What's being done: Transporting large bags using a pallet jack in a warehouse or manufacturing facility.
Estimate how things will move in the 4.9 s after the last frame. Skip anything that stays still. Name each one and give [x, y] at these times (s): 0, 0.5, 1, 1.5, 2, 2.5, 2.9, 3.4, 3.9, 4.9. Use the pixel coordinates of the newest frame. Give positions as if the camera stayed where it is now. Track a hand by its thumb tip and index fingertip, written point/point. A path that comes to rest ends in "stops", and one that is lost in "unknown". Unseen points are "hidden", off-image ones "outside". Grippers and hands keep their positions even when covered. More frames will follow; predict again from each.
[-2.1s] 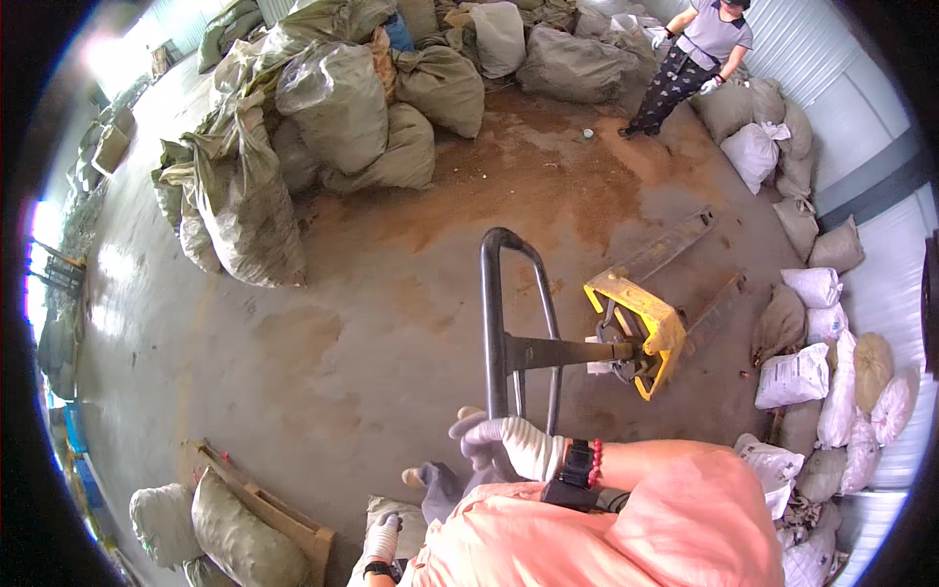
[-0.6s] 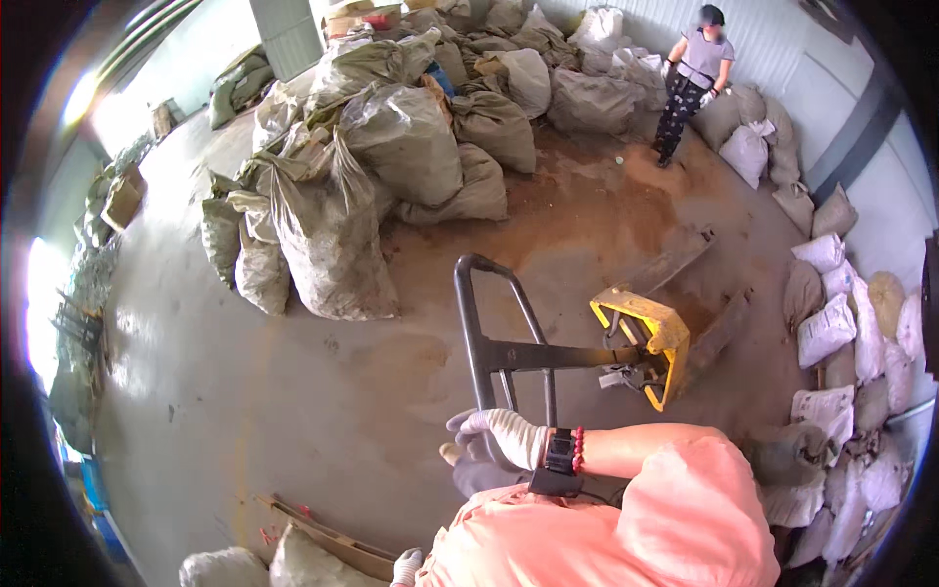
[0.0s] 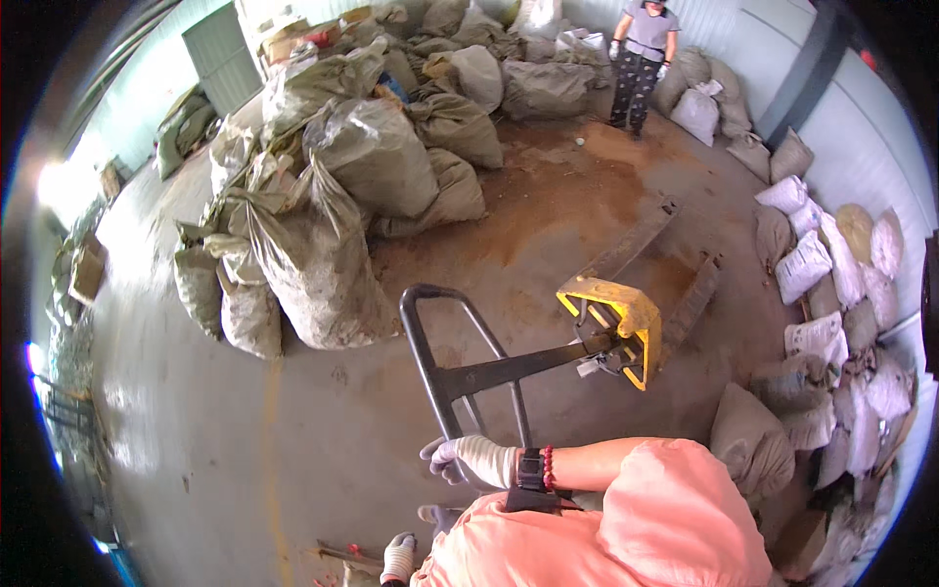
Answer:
yellow pallet jack with black handle: [616, 320] [594, 384] [514, 438] [307, 480] [266, 471] [220, 492] [169, 494] [131, 500] [104, 508] hidden
left hand: [411, 539]/[414, 536] [357, 561]/[361, 558] [353, 581]/[353, 574] [305, 582]/[310, 582] outside outside [215, 578]/[220, 578] [185, 584]/[191, 584] outside unknown
right hand: [436, 457]/[429, 457] [379, 487]/[376, 485] [341, 515]/[338, 512] [294, 485]/[301, 484] [277, 516]/[290, 505] [229, 540]/[238, 535] [172, 514]/[177, 513] [126, 487]/[127, 489] [103, 498]/[104, 500] unknown

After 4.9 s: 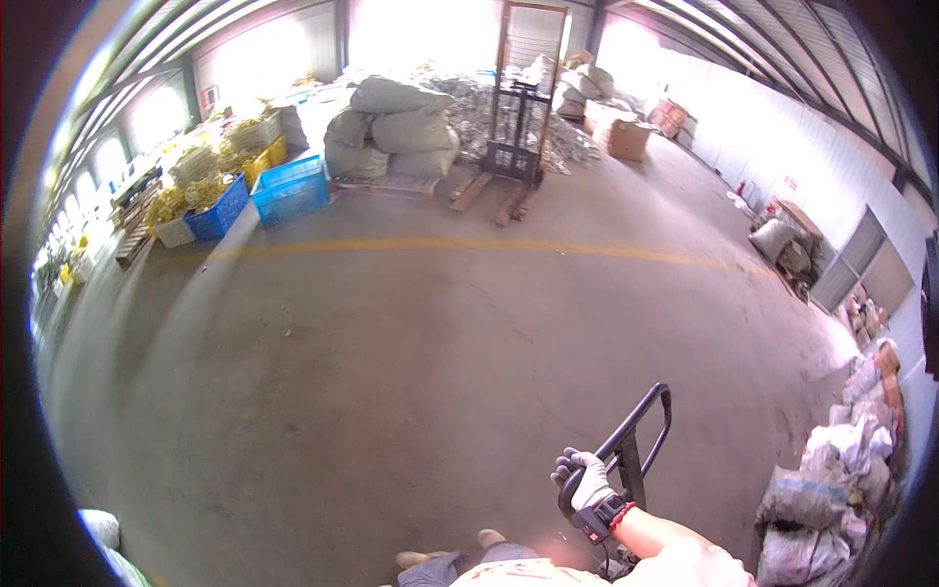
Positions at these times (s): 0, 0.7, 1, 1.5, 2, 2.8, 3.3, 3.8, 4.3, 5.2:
yellow pallet jack with black handle: [628, 467] [362, 386] [290, 328] [216, 317] [149, 324] [104, 332] [79, 341] [65, 337] [54, 348] hidden
left hand: [396, 586]/[396, 583] [264, 557]/[272, 560] [242, 553]/[249, 559] [198, 521]/[206, 526] [132, 463]/[137, 467] [96, 438]/[99, 443] [76, 439]/[79, 443] unknown
right hand: [571, 457]/[567, 452] [318, 373]/[318, 376] [267, 348]/[270, 352] [207, 331]/[208, 335] [146, 335]/[146, 336] [104, 346]/[103, 347] [81, 354]/[82, 356] [71, 354]/[70, 354] [57, 366]/[58, 367] unknown

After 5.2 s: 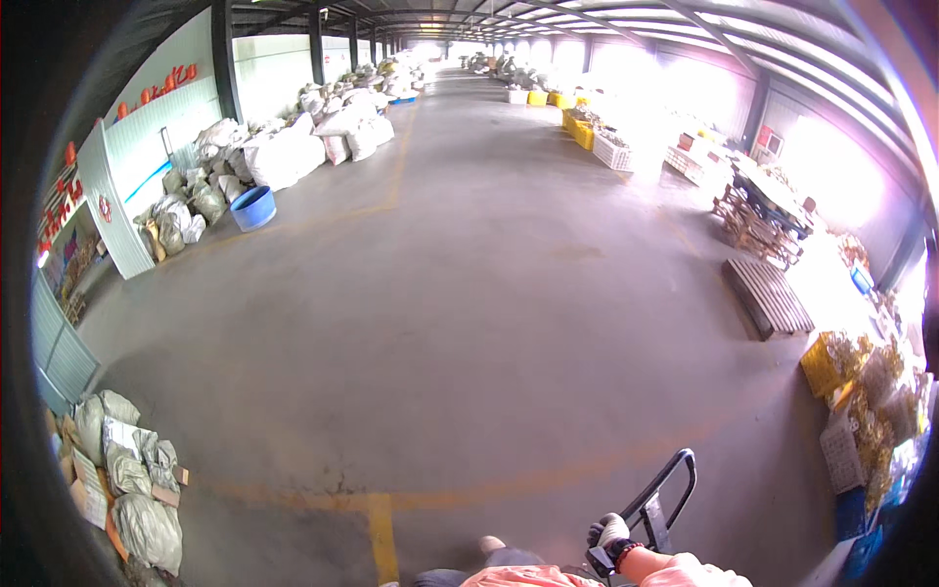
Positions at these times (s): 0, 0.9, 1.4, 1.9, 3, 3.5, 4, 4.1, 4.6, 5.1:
yellow pallet jack with black handle: [654, 521] [424, 488] [318, 385] [257, 296] [162, 297] [143, 289] [139, 283] [136, 277] [123, 277] [117, 272]
left hand: outside [241, 467]/[246, 472] [203, 424]/[207, 429] [163, 397]/[167, 403] [138, 324]/[141, 328] [135, 332]/[139, 335] [127, 318]/[129, 320] [124, 320]/[126, 322] [117, 337]/[120, 338] [107, 332]/[109, 336]
right hand: [603, 520]/[604, 524] [365, 412]/[366, 415] [296, 348]/[296, 352] [251, 325]/[248, 325] [167, 284]/[168, 289] [149, 285]/[152, 290] [147, 273]/[149, 277] [143, 269]/[144, 273] [129, 271]/[130, 274] [121, 276]/[122, 277]

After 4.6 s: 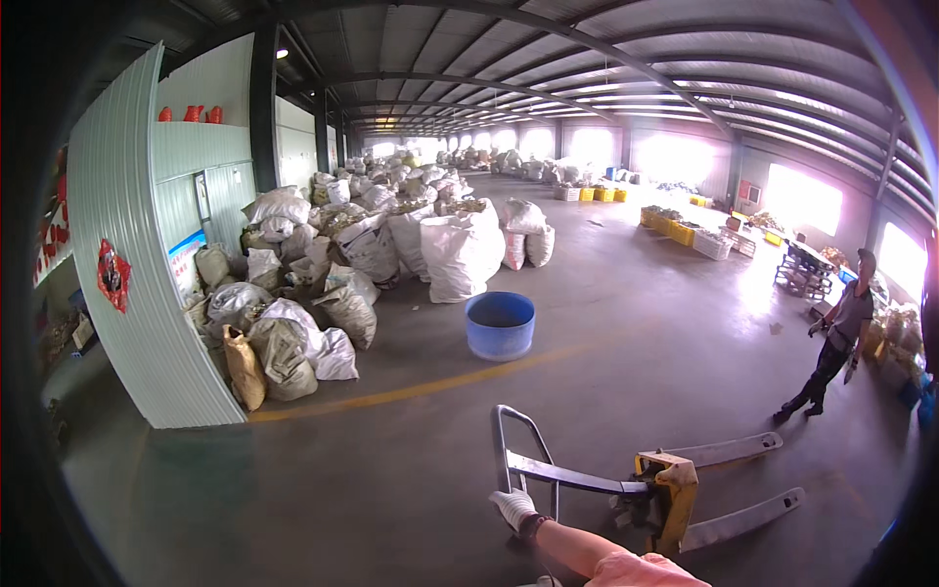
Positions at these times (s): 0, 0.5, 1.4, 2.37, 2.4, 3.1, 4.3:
yellow pallet jack with black handle: [669, 492] [561, 514] [271, 522] [162, 448] [158, 447] [152, 453] hidden
left hand: outside outside outside [138, 572]/[145, 578] [141, 577]/[148, 583] unknown
right hand: [494, 495]/[498, 502] [396, 515]/[400, 518] [218, 503]/[223, 504] [161, 470]/[162, 475] [159, 469]/[158, 474] [157, 486]/[155, 489] unknown

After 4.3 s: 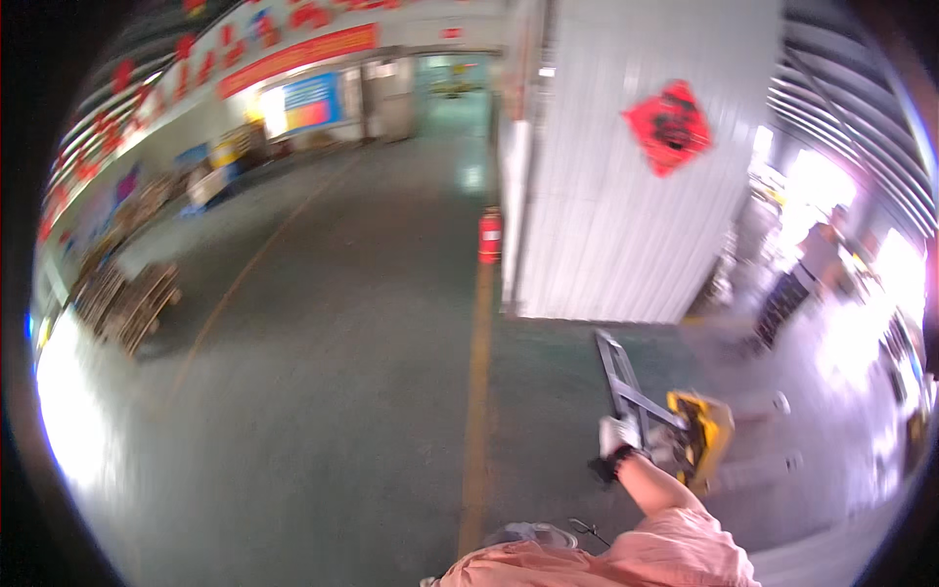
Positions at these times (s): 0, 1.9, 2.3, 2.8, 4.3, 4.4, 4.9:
yellow pallet jack with black handle: [698, 433] [579, 366] [520, 434] [361, 381] hidden hidden hidden
left hand: outside outside [261, 574]/[269, 578] [199, 495]/[204, 494] unknown
right hand: [608, 427]/[613, 425] [550, 423]/[554, 432] [434, 422]/[436, 426] [323, 385]/[326, 390] unknown

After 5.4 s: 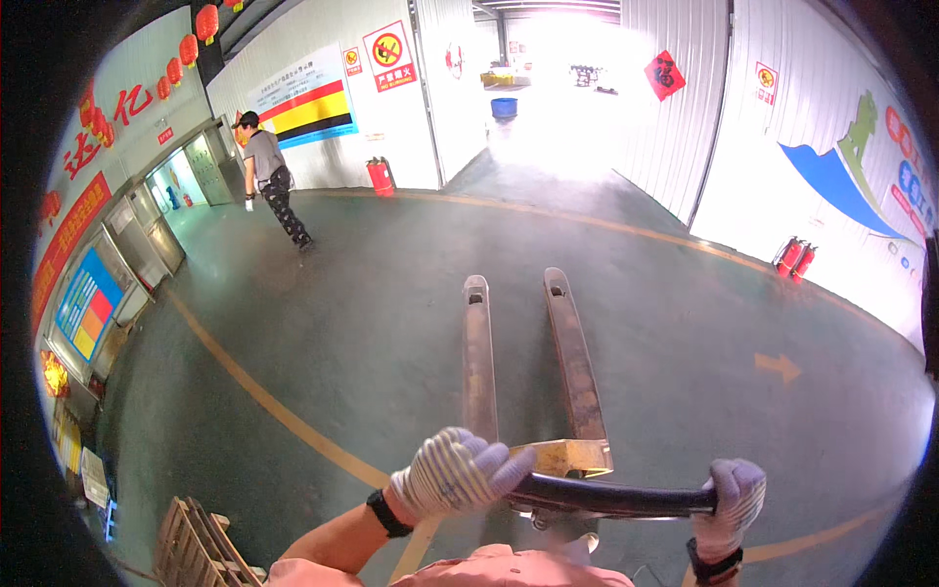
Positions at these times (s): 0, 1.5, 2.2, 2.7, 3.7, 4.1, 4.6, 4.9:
yellow pallet jack with black handle: [558, 462] [617, 348] [505, 279] [471, 252] [453, 210] [457, 196] [470, 179] [471, 175]
left hand: [508, 475]/[523, 457] [565, 377]/[575, 337] [479, 274]/[482, 241] [449, 216]/[449, 197] [446, 147]/[448, 142] stops
right hand: [709, 484]/[717, 470] [683, 291]/[688, 272] [608, 225]/[606, 212] [569, 194]/[570, 183] [539, 147]/[544, 144] [524, 131]/[526, 129] [450, 67]/[446, 63] [443, 82]/[440, 80]

